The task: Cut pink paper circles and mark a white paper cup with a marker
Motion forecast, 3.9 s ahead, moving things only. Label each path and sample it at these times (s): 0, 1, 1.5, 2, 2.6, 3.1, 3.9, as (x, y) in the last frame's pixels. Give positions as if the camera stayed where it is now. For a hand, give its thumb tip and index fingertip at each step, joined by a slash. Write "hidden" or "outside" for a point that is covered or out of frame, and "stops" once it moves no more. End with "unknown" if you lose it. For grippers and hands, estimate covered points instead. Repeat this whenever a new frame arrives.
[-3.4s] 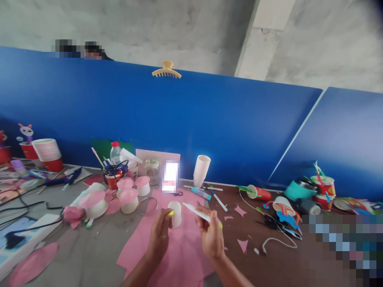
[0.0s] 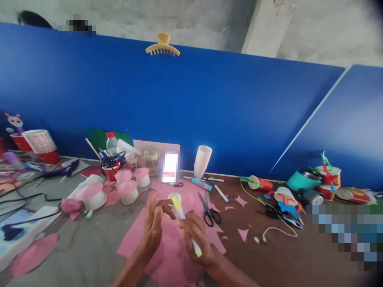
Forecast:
white marker with yellow cap: (187, 227) (197, 202) stops
white marker with dark blue cap: (221, 193) (221, 193) (221, 193) (221, 193) (221, 193) (215, 190) (191, 193)
left hand: (156, 203)/(161, 195) (177, 212)/(170, 195) (173, 209)/(167, 200) (175, 210)/(168, 198) (176, 213)/(171, 203) (176, 214)/(172, 201) (175, 215)/(172, 199)
right hand: (183, 230)/(173, 221) (192, 208)/(195, 199) (208, 199)/(207, 192) (207, 201)/(203, 197) (215, 199)/(216, 196) (216, 193)/(212, 189) (201, 220)/(192, 219)

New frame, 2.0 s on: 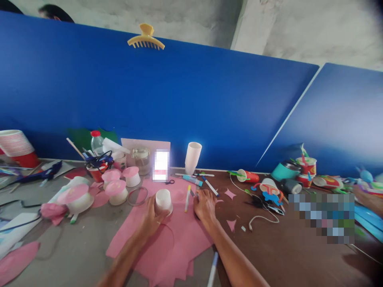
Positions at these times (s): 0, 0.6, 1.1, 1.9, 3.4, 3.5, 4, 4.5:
white marker with dark blue cap: (212, 188) (212, 188) (205, 185) (182, 189) stops
white marker with light blue cap: (212, 270) (212, 270) (212, 270) (212, 270) (164, 213) (163, 213) (162, 206) (130, 191)
left hand: (166, 207)/(160, 196) (167, 210)/(163, 201) (168, 212)/(164, 199) (167, 212)/(163, 197) (164, 203)/(165, 207) (160, 201)/(160, 210) (170, 213)/(171, 225) (132, 186)/(135, 204)
right hand: (199, 197)/(194, 193) (206, 194)/(207, 191) (207, 188)/(203, 185) (192, 215)/(183, 215) (160, 220)/(161, 224) (164, 222)/(162, 229) (169, 222)/(170, 239) (152, 259)/(153, 270)

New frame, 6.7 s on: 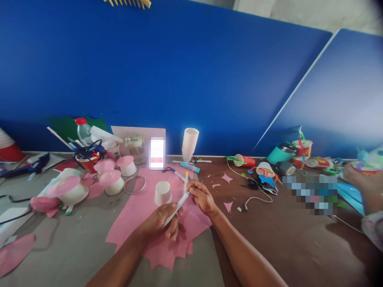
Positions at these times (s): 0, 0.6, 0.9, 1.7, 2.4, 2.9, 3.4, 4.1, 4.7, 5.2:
white marker with light blue cap: (177, 210) (176, 205) (185, 210) (190, 185) (191, 198) (182, 218) (184, 222) stops
left hand: (177, 202)/(179, 219) (178, 200)/(179, 216) (178, 203)/(185, 223) (169, 203)/(163, 188) (161, 195)/(162, 182) (161, 197)/(159, 188) (163, 197)/(160, 190) stops
right hand: (187, 188)/(189, 193) (183, 190)/(182, 190) (189, 193)/(186, 200) (187, 187)/(190, 186) (181, 196)/(177, 195) (172, 211)/(166, 200) (171, 211)/(164, 203) stops

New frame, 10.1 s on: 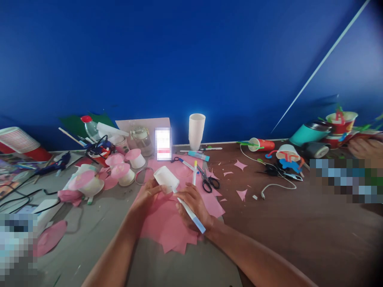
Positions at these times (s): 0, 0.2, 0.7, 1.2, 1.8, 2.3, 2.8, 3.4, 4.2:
white marker with light blue cap: (190, 213) (189, 215) (194, 205) (190, 211) (194, 203) (192, 207) (188, 214) (193, 203) (191, 213)
right hand: (176, 203)/(170, 197) (176, 205)/(168, 198) (182, 194)/(175, 189) (176, 202)/(169, 196) (183, 193)/(176, 187) (180, 197)/(173, 192) (176, 204)/(167, 199) (183, 194)/(176, 190) (178, 202)/(171, 196)

